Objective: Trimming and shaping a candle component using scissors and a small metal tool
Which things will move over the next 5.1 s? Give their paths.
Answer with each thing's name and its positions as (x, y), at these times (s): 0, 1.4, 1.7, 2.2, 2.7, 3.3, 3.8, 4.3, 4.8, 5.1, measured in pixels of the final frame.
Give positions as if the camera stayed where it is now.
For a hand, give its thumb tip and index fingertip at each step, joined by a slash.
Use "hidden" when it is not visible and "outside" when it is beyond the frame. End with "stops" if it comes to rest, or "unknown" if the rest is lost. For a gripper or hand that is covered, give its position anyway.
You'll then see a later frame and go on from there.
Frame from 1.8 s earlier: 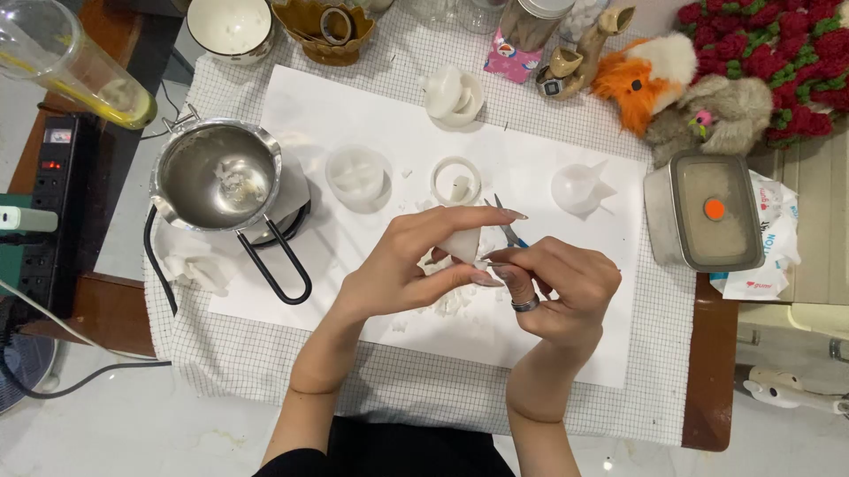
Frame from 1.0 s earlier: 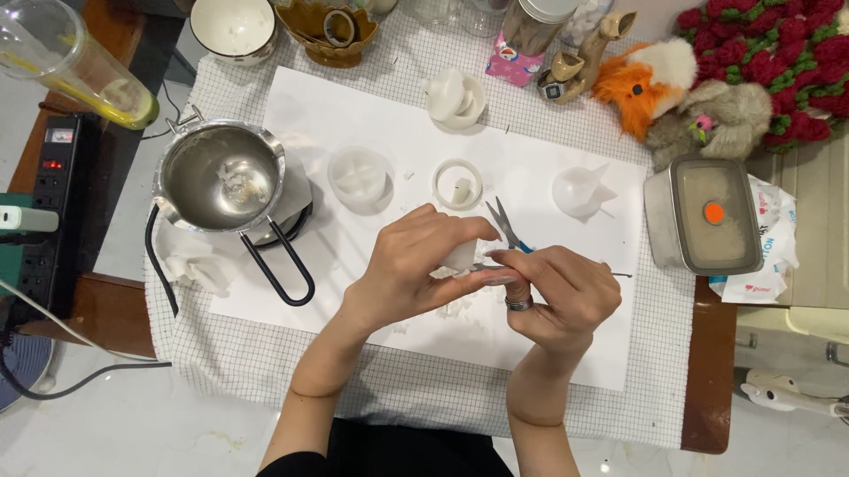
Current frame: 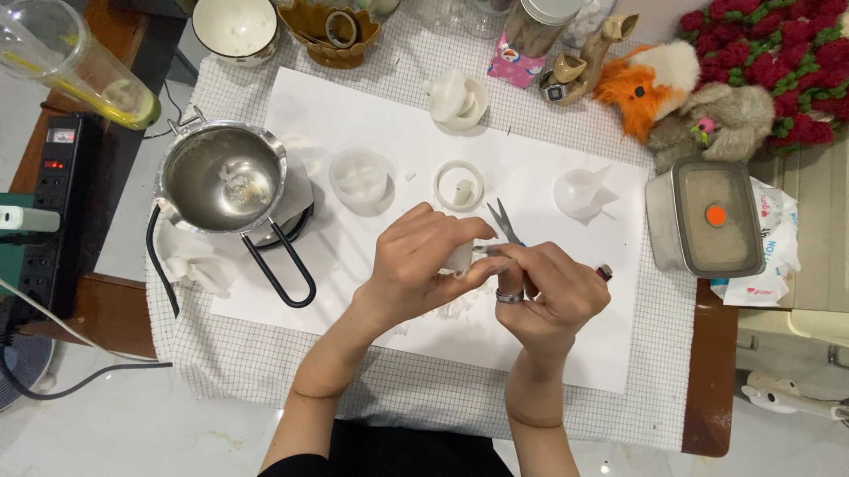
white wax candle piece: (459, 257) (453, 248) (451, 250) (442, 244) (455, 232) (445, 239) (453, 235) (445, 240) (450, 213) (455, 223)
thin metal carving tool: (494, 250) (493, 249) (491, 247) (481, 234) (492, 253) (479, 230) (487, 252) (484, 240) (484, 234) (489, 244)
left hand: (501, 259)/(497, 235) (496, 256)/(486, 236) (495, 249)/(481, 239) (488, 227)/(472, 228) (505, 252)/(489, 206) (493, 230)/(471, 223) (496, 248)/(486, 215) (478, 228)/(471, 228) (482, 234)/(472, 179) (482, 235)/(499, 183)
right hand: (494, 251)/(493, 258) (488, 252)/(487, 259) (491, 247)/(486, 251) (486, 234)/(485, 244) (493, 249)/(492, 248) (490, 233)/(485, 239) (492, 245)/(485, 248) (481, 235)/(477, 244) (490, 235)/(488, 234) (493, 237)/(491, 235)

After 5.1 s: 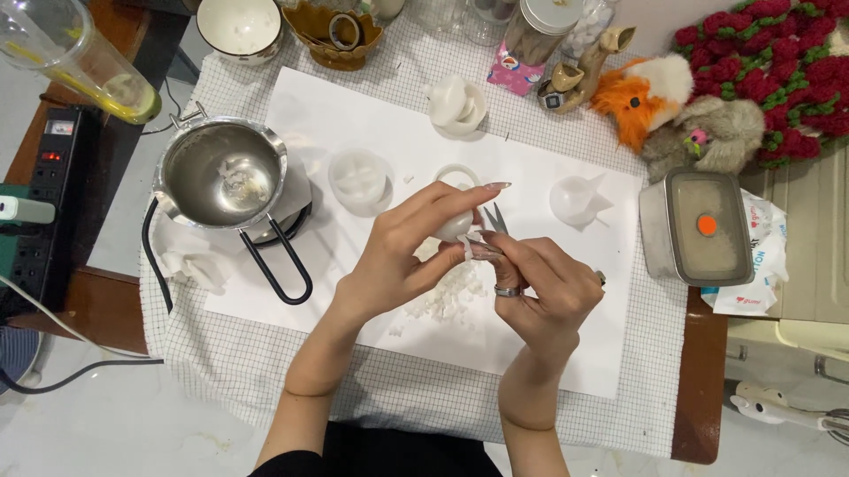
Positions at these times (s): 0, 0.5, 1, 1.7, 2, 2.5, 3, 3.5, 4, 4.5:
white wax candle piece: (452, 225) (449, 233) (450, 254) (445, 238) (447, 251) (445, 242) (441, 255) (449, 236) (438, 249) (445, 227)
thin metal carving tool: (486, 246) (485, 255) (494, 258) (484, 260) (488, 257) (478, 261) (472, 245) (481, 257) (474, 245) (510, 237)
left hand: (478, 237)/(497, 187) (485, 257)/(486, 209) (492, 252)/(485, 252) (488, 255)/(483, 220) (484, 252)/(480, 242) (481, 257)/(474, 224) (470, 240)/(466, 244) (488, 256)/(478, 211) (477, 247)/(458, 240) (470, 239)/(457, 188)
right hand: (489, 240)/(488, 238) (484, 249)/(484, 246) (487, 249)/(482, 251) (485, 255)/(482, 254) (487, 247)/(483, 249) (482, 256)/(480, 255) (475, 245)/(471, 249) (486, 256)/(486, 250) (478, 245)/(476, 245) (513, 232)/(508, 231)

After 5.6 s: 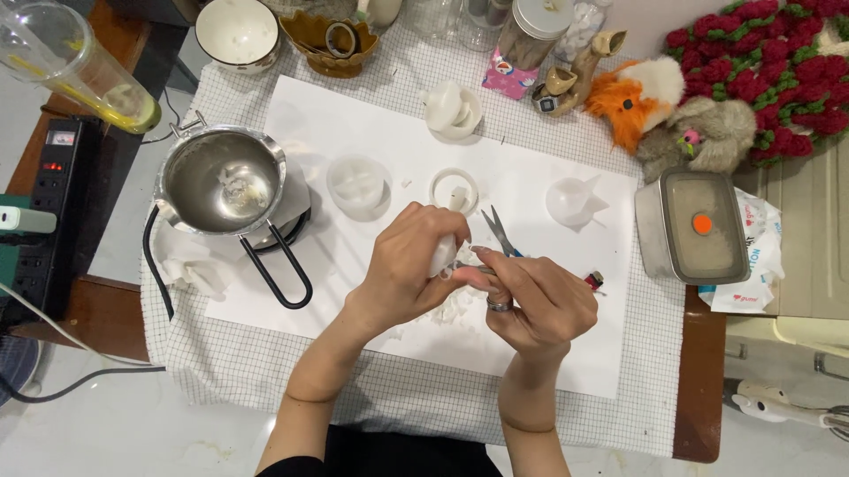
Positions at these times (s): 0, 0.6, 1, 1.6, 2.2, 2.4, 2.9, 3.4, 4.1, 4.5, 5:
white wax candle piece: (443, 254) (451, 236) (450, 245) (450, 260) (446, 270) (445, 270) (448, 258) (445, 269) (452, 242) (460, 240) (460, 249)
left hand: (484, 277)/(466, 240) (488, 264)/(476, 208) (493, 275)/(477, 230) (490, 278)/(476, 250) (496, 278)/(473, 262) (493, 274)/(472, 261) (492, 265)/(477, 218) (496, 272)/(483, 261) (477, 261)/(469, 219) (500, 262)/(497, 203) (497, 264)/(489, 239)
right hand: (473, 270)/(477, 254) (478, 259)/(480, 256) (478, 262)/(483, 259) (481, 269)/(487, 264) (477, 270)/(484, 265) (480, 269)/(485, 264) (477, 261)/(481, 256) (479, 266)/(481, 266) (487, 257)/(489, 254) (491, 256)/(494, 253) (493, 255)/(497, 252)

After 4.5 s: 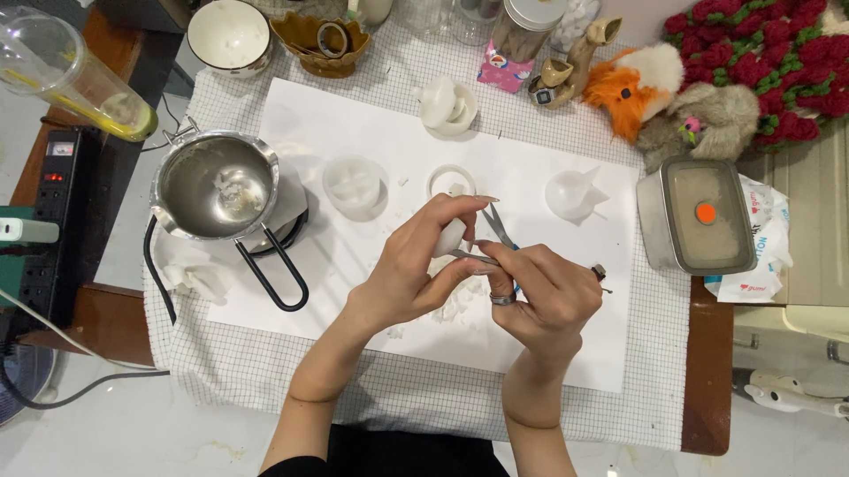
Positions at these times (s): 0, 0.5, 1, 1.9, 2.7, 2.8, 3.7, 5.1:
white wax candle piece: (448, 238) (449, 247) (450, 259) (452, 253) (440, 254) (439, 255) (442, 257) (439, 244)
left hand: (490, 260)/(484, 200) (488, 262)/(478, 237) (487, 255)/(473, 255) (485, 257)/(479, 244) (485, 260)/(481, 238) (484, 257)/(479, 242) (486, 268)/(485, 243) (452, 270)/(465, 233)

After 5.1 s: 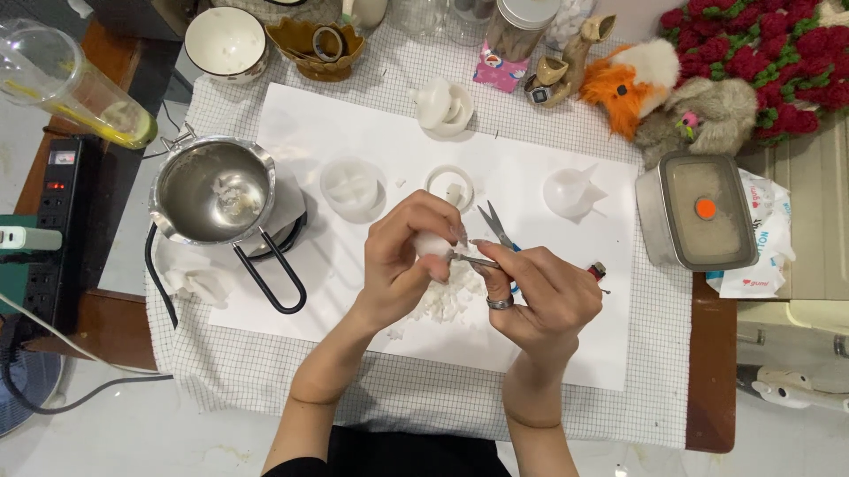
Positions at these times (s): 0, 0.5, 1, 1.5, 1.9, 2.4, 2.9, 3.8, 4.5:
white wax candle piece: (432, 246) (430, 238) (435, 248) (436, 259) (428, 247) (417, 239) (427, 213) (422, 217) (435, 239)
thin metal carving tool: (486, 264) (479, 259) (480, 268) (486, 261) (475, 239) (462, 230) (474, 235) (466, 246) (480, 252)
left hand: (445, 272)/(458, 235) (436, 291)/(452, 224) (483, 285)/(477, 215) (474, 264)/(464, 244) (463, 239)/(450, 238) (450, 218)/(441, 231) (479, 254)/(455, 198) (467, 242)/(450, 208) (479, 260)/(449, 232)
right hand: (485, 253)/(482, 246) (475, 252)/(476, 244) (478, 261)/(475, 257) (477, 259)/(470, 256) (467, 234)/(465, 238) (457, 223)/(453, 234) (470, 232)/(466, 233) (473, 260)/(473, 239) (490, 247)/(484, 245)

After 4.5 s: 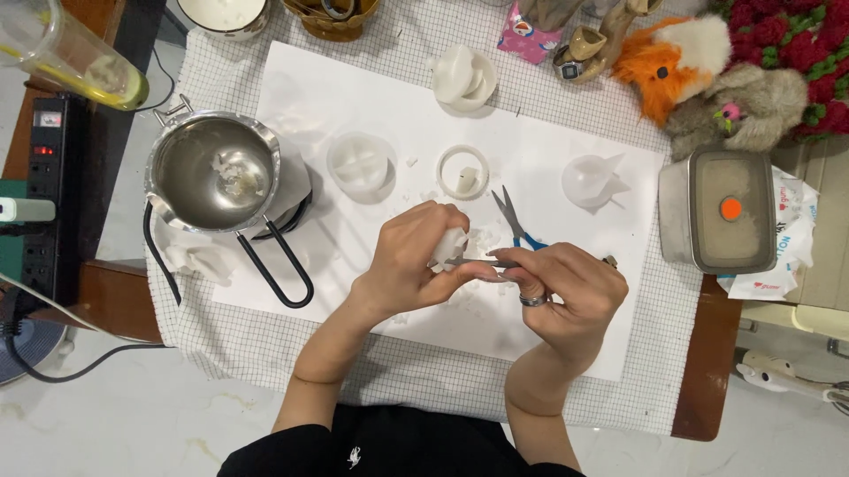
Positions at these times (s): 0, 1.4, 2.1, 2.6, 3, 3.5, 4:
white wax candle piece: (450, 246) (426, 220) (433, 251) (426, 247) (416, 219) (433, 232) (426, 227)
thin metal carving tool: (496, 264) (491, 253) (496, 251) (488, 244) (484, 235) (489, 244) (486, 235)
left hand: (495, 273)/(465, 239) (483, 244)/(442, 216) (474, 249)/(448, 246) (462, 237)/(439, 241) (470, 228)/(433, 211) (476, 239)/(447, 224) (467, 225)/(439, 214)
right hand: (507, 261)/(501, 255) (486, 250)/(486, 247) (491, 249)/(488, 246) (483, 242)/(481, 243) (482, 233)/(476, 235) (489, 240)/(484, 236) (476, 231)/(475, 230)

